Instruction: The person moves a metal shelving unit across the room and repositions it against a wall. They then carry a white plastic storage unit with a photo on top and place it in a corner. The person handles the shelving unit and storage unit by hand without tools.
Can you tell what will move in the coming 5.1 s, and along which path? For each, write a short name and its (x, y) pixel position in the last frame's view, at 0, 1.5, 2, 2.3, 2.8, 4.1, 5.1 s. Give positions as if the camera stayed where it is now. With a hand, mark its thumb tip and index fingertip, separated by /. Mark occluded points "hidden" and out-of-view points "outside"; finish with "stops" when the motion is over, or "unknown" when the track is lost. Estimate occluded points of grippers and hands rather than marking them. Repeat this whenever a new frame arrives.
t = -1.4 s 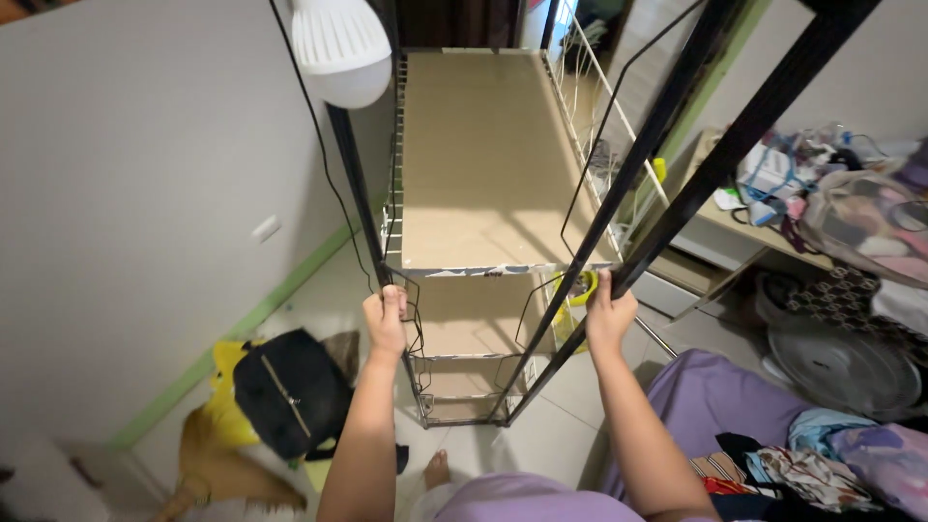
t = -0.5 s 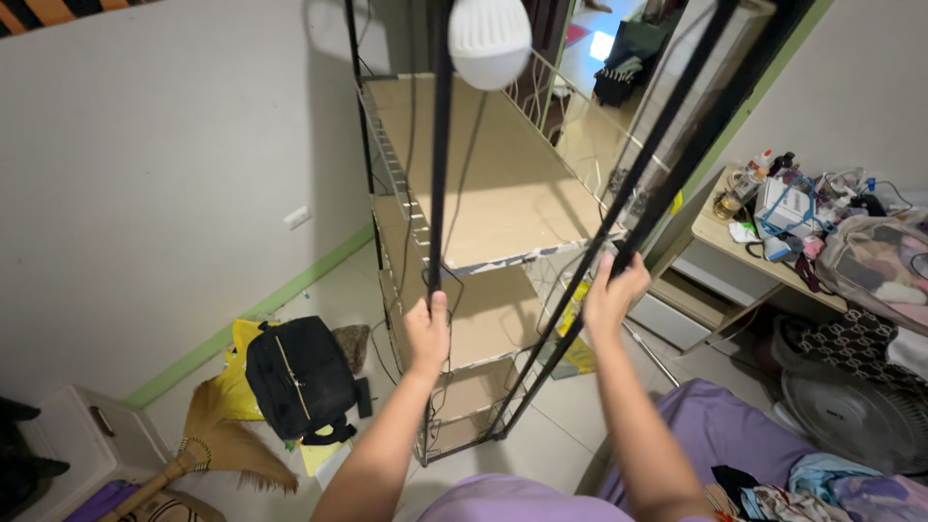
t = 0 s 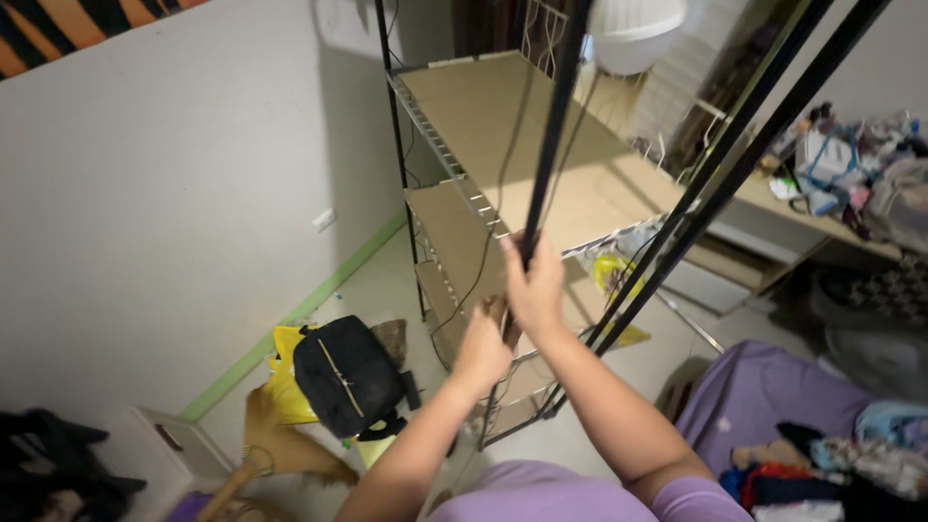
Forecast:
black metal shelving unit with cardboard shelves: (522, 167) (432, 175) (438, 160) (436, 155) (436, 143) (445, 151) (445, 151)
left hand: (510, 322)/(513, 297) (392, 212)/(384, 195) (403, 192)/(399, 188) (406, 187)/(406, 191) (439, 217)/(439, 208) (674, 288)/(664, 269) (660, 135)/(657, 137)
right hand: (501, 244)/(517, 235) (461, 271)/(462, 257) (468, 249)/(466, 236) (460, 241)/(469, 226) (476, 208)/(486, 189) (682, 290)/(686, 279) (678, 138)/(674, 142)

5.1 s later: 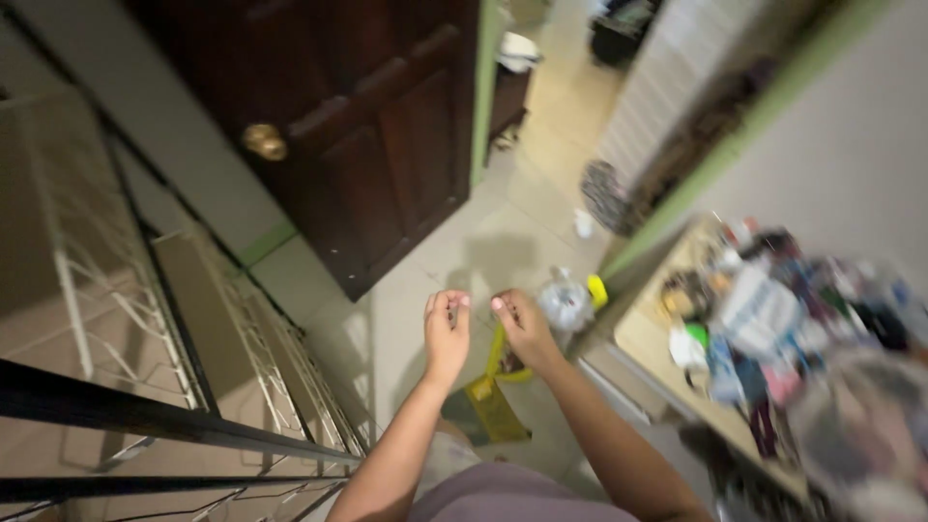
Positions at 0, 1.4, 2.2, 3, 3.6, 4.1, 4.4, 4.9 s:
black metal shelving unit with cardboard shelves: (87, 334) (87, 334) (87, 334) (87, 334) (87, 334) (38, 336) outside outside
dark brown wooden door: (355, 101) (360, 9) (454, 98) (564, 135) (539, 202) stops
left hand: (464, 300)/(463, 299) (252, 113)/(224, 109) (483, 183)/(445, 164) (586, 219)/(547, 182) outside outside outside outside
right hand: (497, 305)/(497, 305) (312, 172)/(295, 164) (484, 252)/(477, 214) (526, 262)/(529, 231) (323, 443)/(300, 388) (282, 447)/(299, 394) (261, 444)/(283, 388) (250, 346)/(243, 307)

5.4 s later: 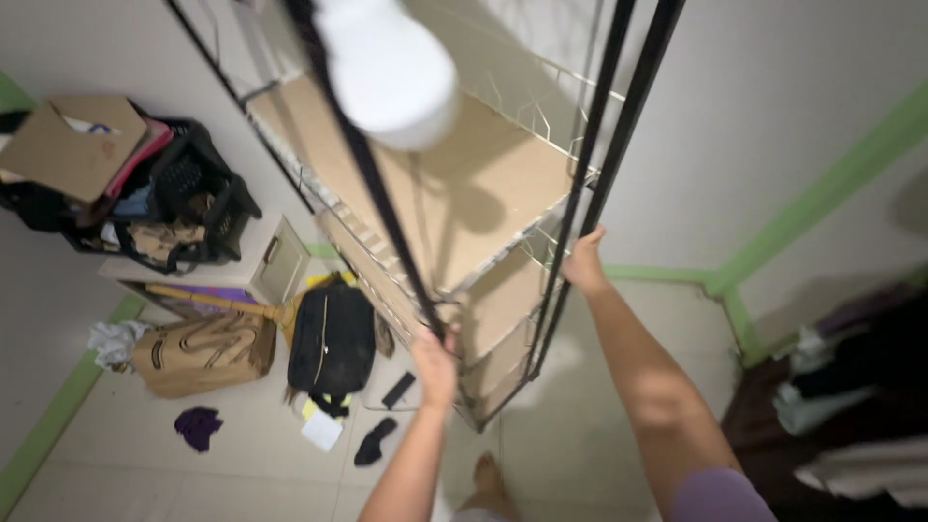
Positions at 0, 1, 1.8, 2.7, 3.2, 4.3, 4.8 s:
black metal shelving unit with cardboard shelves: (428, 188) (450, 103) (444, 94) (551, 220) (551, 220) hidden hidden
dark brown wooden door: (826, 435) (826, 435) (826, 435) outside outside (668, 215) (668, 215)
left hand: (423, 328)/(444, 327) (577, 173)/(574, 184) (567, 241)/(535, 222) outside outside outside outside
right hand: (566, 245)/(587, 216) (582, 102)/(577, 93) (579, 224)/(584, 207) outside outside outside outside

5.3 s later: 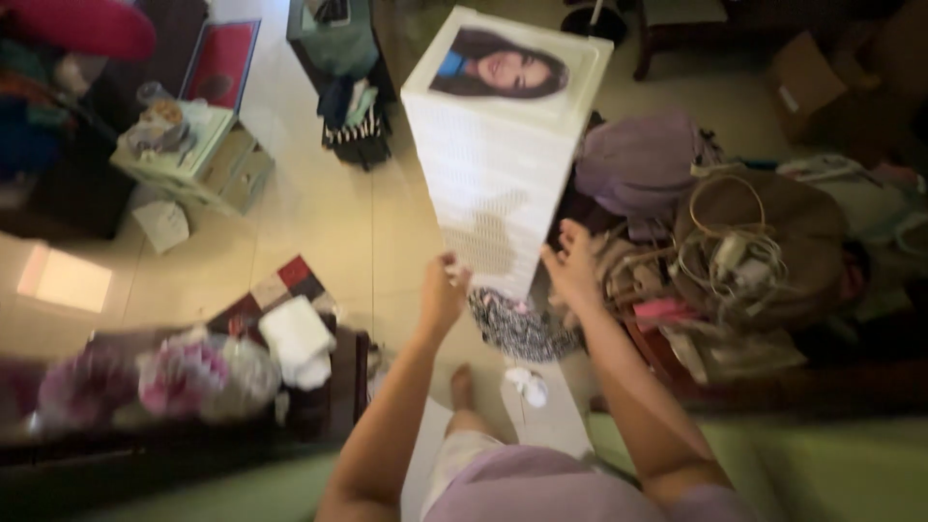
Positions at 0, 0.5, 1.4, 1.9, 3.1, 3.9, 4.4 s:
white plastic drawer unit with photo on top: (496, 160) (492, 140) (453, 98) (461, 108) (434, 73) (413, 106) (383, 96)
left hand: (467, 269)/(450, 256) (412, 92)/(409, 101) (371, 96)/(375, 103) (384, 96)/(381, 96) (385, 92)/(366, 64) (368, 29)/(378, 19) (329, 42)/(335, 34)
right hand: (541, 250)/(566, 223) (544, 196)/(565, 188) (528, 129)/(544, 98) (532, 150)/(546, 123) (527, 73)/(542, 90) (469, 134)/(508, 166) (452, 95)/(477, 116)

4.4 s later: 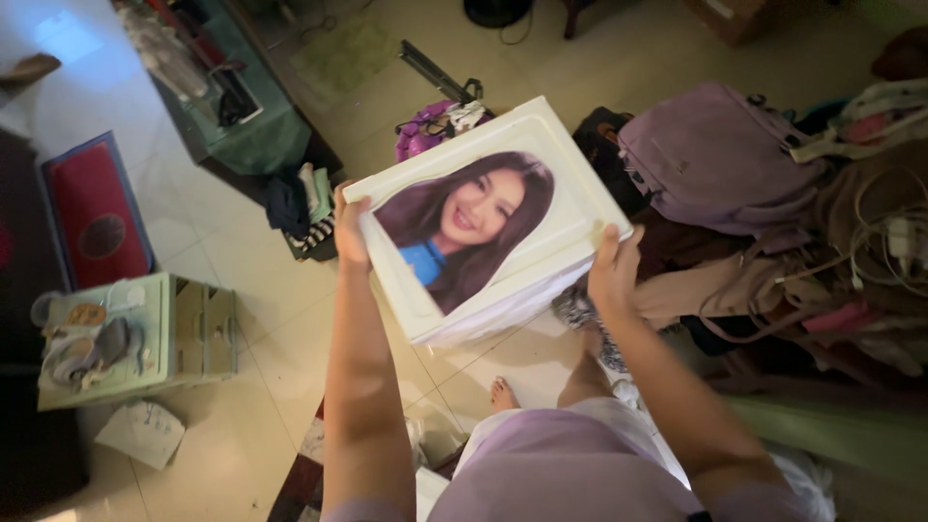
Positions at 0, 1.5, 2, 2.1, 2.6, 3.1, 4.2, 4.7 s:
white plastic drawer unit with photo on top: (486, 246) (543, 254) (528, 272) (522, 279) (458, 321) (430, 334) (432, 285) (437, 283)
left hand: (365, 200)/(362, 184) (427, 273)/(408, 269) (439, 291)/(417, 296) (439, 308)/(415, 311) (412, 369)/(385, 370) (387, 398)/(358, 391) (415, 356)/(379, 357) (422, 358)/(393, 354)
right hand: (612, 227)/(620, 224) (564, 352)/(577, 281) (586, 327)/(582, 261) (584, 334)/(578, 270) (549, 317)/(507, 269) (514, 322)/(473, 267) (508, 256)/(477, 216) (508, 262)/(481, 222)

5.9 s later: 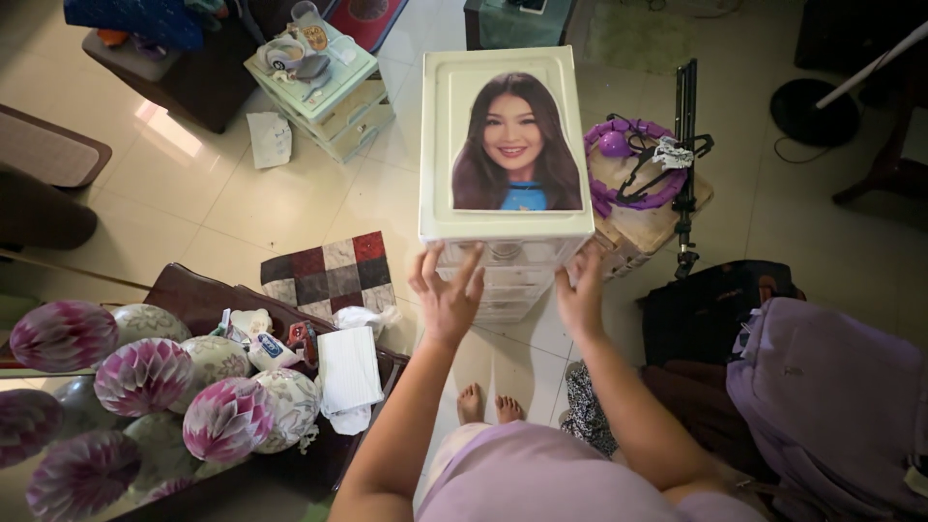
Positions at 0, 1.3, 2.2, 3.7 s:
white plastic drawer unit with photo on top: (503, 196) (503, 196) (505, 208) outside
left hand: (478, 266)/(480, 246) (450, 257)/(413, 243) (445, 260)/(441, 256) outside
right hand: (557, 267)/(582, 237) (565, 242)/(578, 226) (557, 258)/(556, 260) outside

